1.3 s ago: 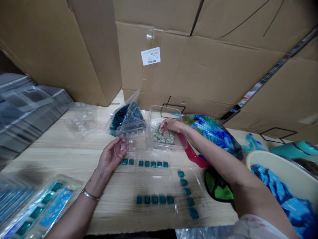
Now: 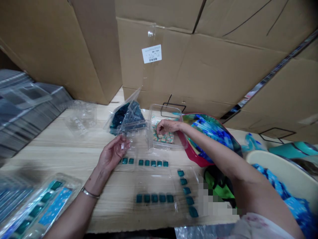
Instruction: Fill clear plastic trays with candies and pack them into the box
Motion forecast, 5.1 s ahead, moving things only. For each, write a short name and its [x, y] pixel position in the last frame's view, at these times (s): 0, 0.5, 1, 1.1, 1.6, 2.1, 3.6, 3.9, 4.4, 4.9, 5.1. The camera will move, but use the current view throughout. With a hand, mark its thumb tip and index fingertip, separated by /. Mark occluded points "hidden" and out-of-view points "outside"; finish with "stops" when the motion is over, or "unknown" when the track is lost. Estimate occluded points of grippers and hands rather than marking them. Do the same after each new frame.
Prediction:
clear plastic tray: [134, 137] [134, 137] [134, 137] [134, 137] [135, 137] [137, 138] [133, 147] [138, 147] [135, 138] [134, 136] [135, 136]
small white and green packet: hidden hidden hidden hidden hidden hidden [129, 151] [127, 148] [125, 144] stops
left hand: [120, 139]/[122, 135] [119, 139]/[121, 135] [120, 139]/[121, 135] [120, 139]/[122, 135] [120, 139]/[122, 135] [121, 139]/[122, 136] [127, 144]/[130, 141] [128, 144]/[132, 139] [123, 138]/[125, 134] stops
right hand: [160, 135]/[159, 135] [161, 137]/[159, 136] [165, 131]/[166, 128] [165, 133]/[166, 130] [165, 136]/[166, 133] [164, 130]/[164, 126] [131, 149]/[128, 154] [133, 147]/[130, 147] [167, 133]/[167, 133] [165, 132]/[165, 130] [164, 133]/[165, 132]

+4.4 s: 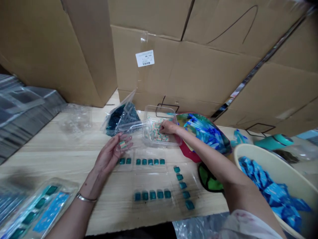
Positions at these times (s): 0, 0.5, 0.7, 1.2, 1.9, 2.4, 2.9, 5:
clear plastic tray: [131, 138] [131, 136] [131, 135] [131, 137] [132, 137] [133, 143] [135, 142] [142, 147]
small white and green packet: [122, 144] [123, 144] [123, 144] [123, 144] [124, 145] [127, 150] [125, 148] [130, 155]
left hand: [120, 138]/[122, 134] [120, 138]/[122, 134] [120, 138]/[123, 134] [121, 139]/[123, 134] [120, 139]/[123, 135] [123, 142]/[125, 139] [122, 141]/[123, 139] [130, 148]/[134, 145]
right hand: [162, 132]/[162, 133] [160, 131]/[160, 130] [159, 132]/[160, 131] [161, 133]/[160, 134] [160, 130]/[161, 128] [124, 149]/[129, 142] [151, 128]/[153, 126] [194, 126]/[196, 125]

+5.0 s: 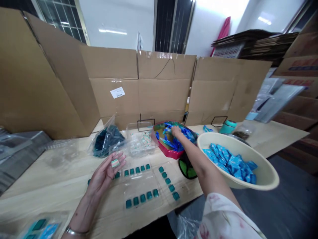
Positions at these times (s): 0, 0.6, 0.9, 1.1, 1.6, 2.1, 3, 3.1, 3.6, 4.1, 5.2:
clear plastic tray: [124, 155] [139, 169] [146, 172] [142, 176] [146, 181] [146, 184] [136, 183] [137, 181] [133, 182] [121, 191] outside
clear insert with row of green candies: [108, 177] [108, 177] [108, 177] [108, 177] [108, 177] [108, 177] [108, 177] [108, 177] [108, 177] [108, 177] [96, 176]
small white and green packet: [115, 163] [124, 181] [129, 188] [129, 193] [133, 203] [128, 208] [114, 212] [117, 208] [106, 216] [93, 224] outside
slim blue plastic tube: hidden [163, 133] [147, 156] [141, 162] [145, 168] [144, 170] [132, 171] [134, 170] [132, 170] [120, 177] outside
blue patterned sachet: hidden hidden hidden hidden hidden [180, 156] [148, 172] [149, 170] [131, 187] [128, 191] outside
left hand: [114, 158]/[117, 154] [126, 168]/[129, 165] [131, 172]/[135, 169] [127, 179]/[131, 174] [130, 185]/[134, 179] [130, 186]/[133, 181] [121, 188]/[124, 184] [123, 187]/[126, 183] [121, 186]/[124, 183] [106, 195]/[111, 189] outside
right hand: [168, 131]/[170, 129] [170, 125]/[170, 122] [156, 150]/[157, 146] [173, 151]/[171, 147] [214, 157]/[214, 156] [191, 155]/[191, 150] [158, 172]/[157, 167] [160, 168]/[160, 162] [197, 158]/[194, 155] [133, 198]/[130, 193] [104, 177]/[101, 174]

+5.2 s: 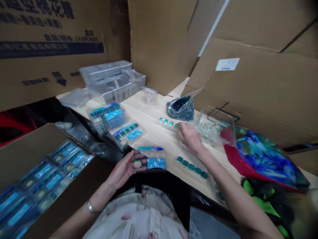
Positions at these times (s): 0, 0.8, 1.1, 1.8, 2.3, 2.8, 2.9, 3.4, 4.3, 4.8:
clear plastic tray: [150, 159] [149, 158] [139, 146] [127, 134] [127, 131] stops
clear plastic tray: hidden hidden hidden [150, 93] [151, 92] [151, 94] [153, 95] [203, 124] [215, 141] [214, 135]
clear insert with row of green candies: [171, 124] [149, 152] [138, 141] [125, 130] [126, 128] stops
small white and green packet: [138, 164] [137, 165] [124, 157] [120, 139] [122, 139] [122, 139] [122, 139] hidden hidden hidden
slim blue plastic tube: [150, 148] [147, 147] [138, 136] [123, 127] stops
blue patterned sachet: [157, 163] [155, 162] [146, 150] [133, 134] stops
left hand: [134, 153]/[140, 152] [137, 155]/[137, 154] [124, 145]/[126, 149] [114, 133]/[117, 144] [120, 134]/[118, 144] [150, 139]/[147, 145] [150, 135]/[148, 138] [185, 123]/[183, 121] [197, 128]/[198, 132] [197, 130]/[196, 133]
right hand: [179, 129]/[176, 126] [161, 147]/[161, 141] [152, 135]/[150, 132] [136, 120]/[138, 122] [154, 107]/[151, 106] [152, 105]/[149, 99] [153, 107]/[151, 98] [202, 135]/[206, 122] [215, 133]/[213, 131] [211, 130]/[210, 129]

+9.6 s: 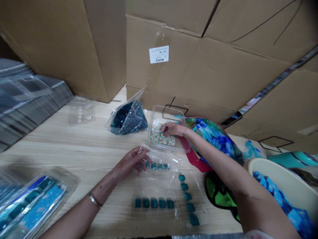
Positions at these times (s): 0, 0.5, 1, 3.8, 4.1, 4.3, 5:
right hand: [164, 136]/[163, 134] [164, 132]/[163, 128] [164, 137]/[162, 134] [165, 136]/[164, 138] [165, 134]/[162, 134] [166, 135]/[163, 135] [165, 130]/[165, 127]

